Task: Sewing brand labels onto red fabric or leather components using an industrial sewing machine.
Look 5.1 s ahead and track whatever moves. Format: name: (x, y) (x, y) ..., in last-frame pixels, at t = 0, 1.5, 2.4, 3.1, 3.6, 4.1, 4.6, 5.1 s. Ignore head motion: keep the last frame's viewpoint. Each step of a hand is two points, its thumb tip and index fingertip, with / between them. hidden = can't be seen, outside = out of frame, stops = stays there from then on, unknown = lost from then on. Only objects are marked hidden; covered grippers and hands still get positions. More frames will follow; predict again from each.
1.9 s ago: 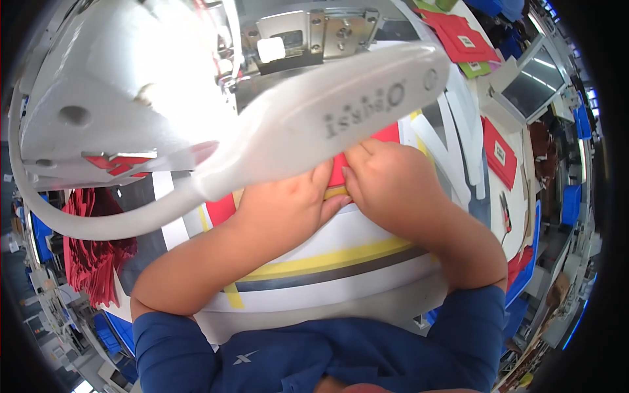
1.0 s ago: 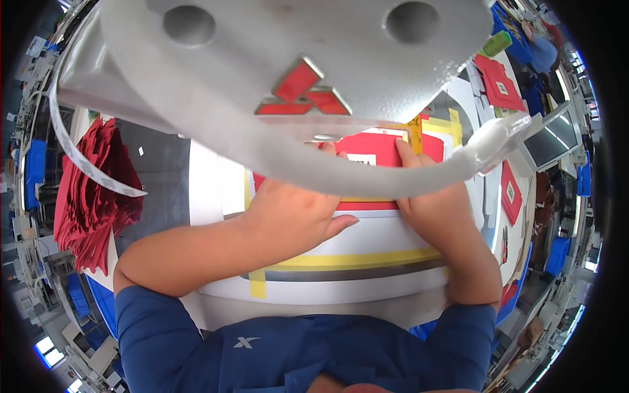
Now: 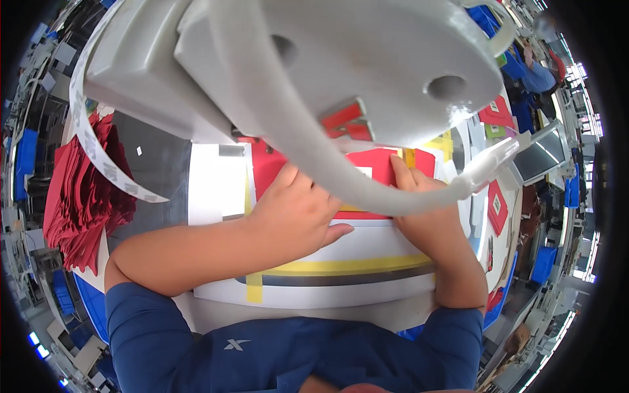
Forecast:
red fabric panel with label pocket: (362, 171) (306, 173) (297, 174) (292, 155) (294, 169) (293, 168) (293, 171) (287, 169)
left hand: (343, 228)/(342, 171) (288, 228)/(291, 170) (281, 184)/(293, 151) (278, 179)/(298, 148) (281, 186)/(294, 152) (278, 185)/(294, 154) (279, 190)/(293, 154) (271, 178)/(293, 143)
right hand: (392, 190)/(393, 157) (348, 183)/(349, 150) (314, 202)/(320, 165) (320, 225)/(307, 187) (326, 258)/(323, 237) (327, 255)/(313, 231) (321, 254)/(309, 227) (317, 251)/(308, 216)

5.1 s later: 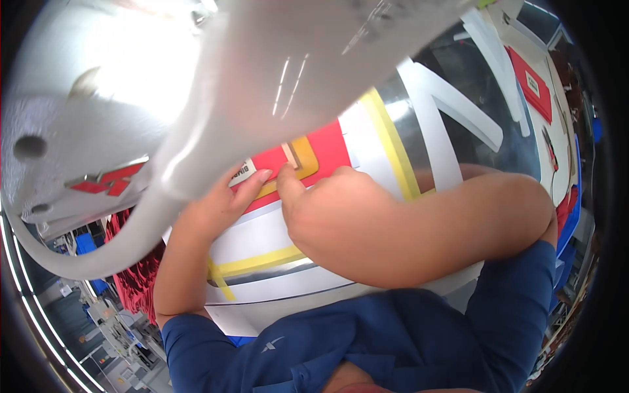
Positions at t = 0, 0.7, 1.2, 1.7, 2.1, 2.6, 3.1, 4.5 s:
red fabric panel with label pocket: (258, 165) (255, 124) (313, 136) (237, 157) (272, 103) (264, 95) (234, 201) (278, 257)
left hand: (264, 174)/(263, 132) (218, 142)/(222, 107) (236, 143)/(239, 110) (176, 157)/(167, 143) (184, 138)/(182, 127) (187, 142)/(181, 126) (293, 317)/(287, 291) (303, 297)/(290, 249)
right hand: (339, 228)/(314, 195) (325, 207)/(296, 164) (339, 221)/(317, 187) (338, 207)/(315, 178) (345, 237)/(324, 210) (353, 228)/(339, 199) (355, 220)/(365, 199) (340, 264)/(298, 246)

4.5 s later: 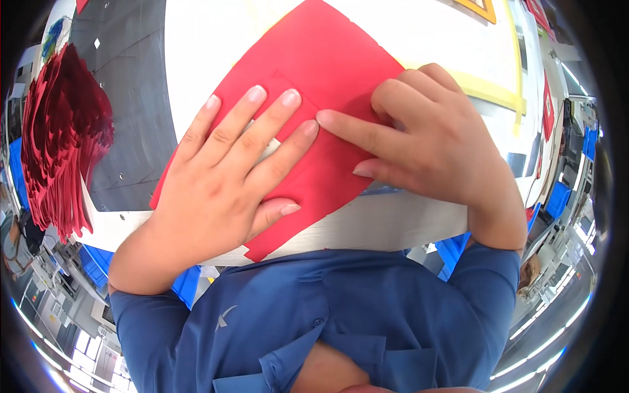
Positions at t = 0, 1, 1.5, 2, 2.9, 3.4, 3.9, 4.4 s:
red fabric panel with label pocket: (290, 128) (276, 146) (273, 149) (292, 156) (300, 103) stops
left hand: (297, 206)/(298, 127) (213, 147)/(191, 72) (187, 103)/(173, 101) (182, 122)/(165, 123) (120, 84)/(129, 100) stops
right hand: (369, 165)/(333, 117) (377, 236)/(351, 205) (372, 218)/(367, 182) (423, 87)/(421, 30) (423, 50)/(407, 45) stops

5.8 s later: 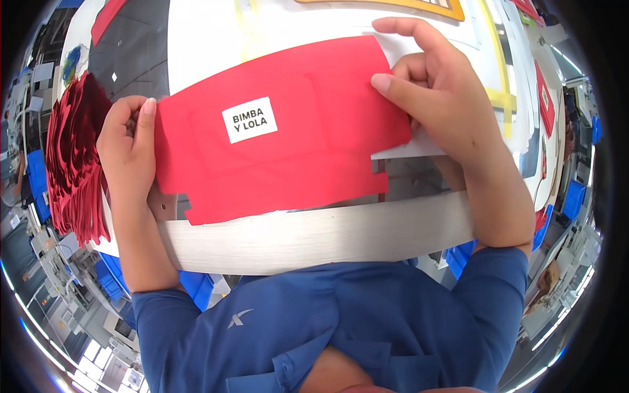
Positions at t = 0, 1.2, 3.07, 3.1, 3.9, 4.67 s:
red fabric panel with label pocket: (275, 130) (271, 136) (160, 269) (160, 268) hidden hidden
left hand: (149, 101)/(146, 106) (173, 100)/(167, 109) (142, 298)/(143, 294) (145, 297)/(146, 294) (89, 186)/(81, 177) (384, 121)/(407, 103)
right hand: (378, 83)/(374, 40) (389, 93)/(377, 50) (401, 70)/(385, 49) (401, 70)/(385, 49) (399, 108)/(396, 86) (520, 86)/(522, 85)

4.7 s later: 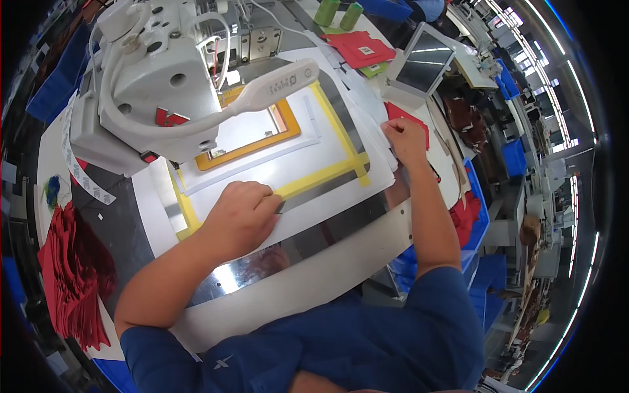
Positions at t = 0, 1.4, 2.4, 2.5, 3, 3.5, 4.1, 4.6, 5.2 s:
plain red fabric panel: hidden hidden hidden hidden hidden hidden hidden (49, 263) (67, 254)
left hand: (272, 219)/(279, 204) (287, 231)/(273, 181) (281, 233)/(263, 181) (281, 231)/(265, 178) unknown
right hand: (382, 128)/(385, 125) (290, 146)/(286, 143) (280, 177)/(276, 153) (284, 176)/(279, 152) (293, 140)/(277, 124) (280, 147)/(268, 125) (254, 163)/(241, 149) (250, 164)/(237, 141) (245, 209)/(234, 191)

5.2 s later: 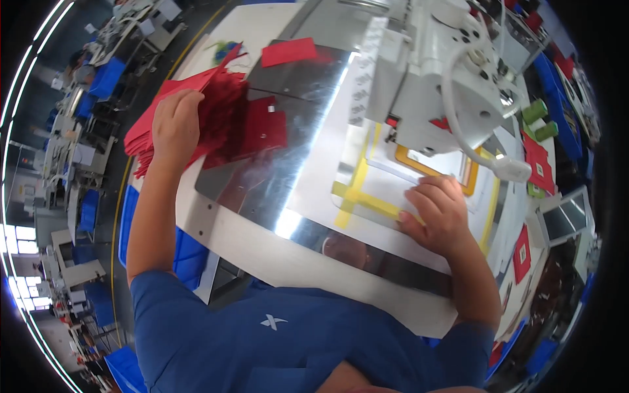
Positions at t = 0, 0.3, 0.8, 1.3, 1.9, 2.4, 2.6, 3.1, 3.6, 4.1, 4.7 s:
plain red fabric panel: (214, 106) (316, 134) (324, 136) (408, 154) (432, 164) (430, 164) (429, 165) (429, 183) (428, 144) (418, 152) (434, 159)
left hand: (198, 104)/(199, 91) (314, 193)/(329, 170) (332, 220)/(336, 177) (351, 196)/(354, 152) (368, 212)/(383, 168) (359, 215)/(379, 172) (358, 216)/(379, 173) (359, 224)/(376, 179) (356, 225)/(372, 181) (357, 227)/(372, 183) (365, 225)/(384, 179)
right hand: (403, 213)/(409, 195) (381, 238)/(389, 223) (369, 224)/(374, 190) (440, 229)/(452, 201) (466, 224)/(473, 211) (460, 229)/(469, 220) (457, 231)/(466, 222) (470, 228)/(473, 225) (474, 230)/(478, 225) unknown

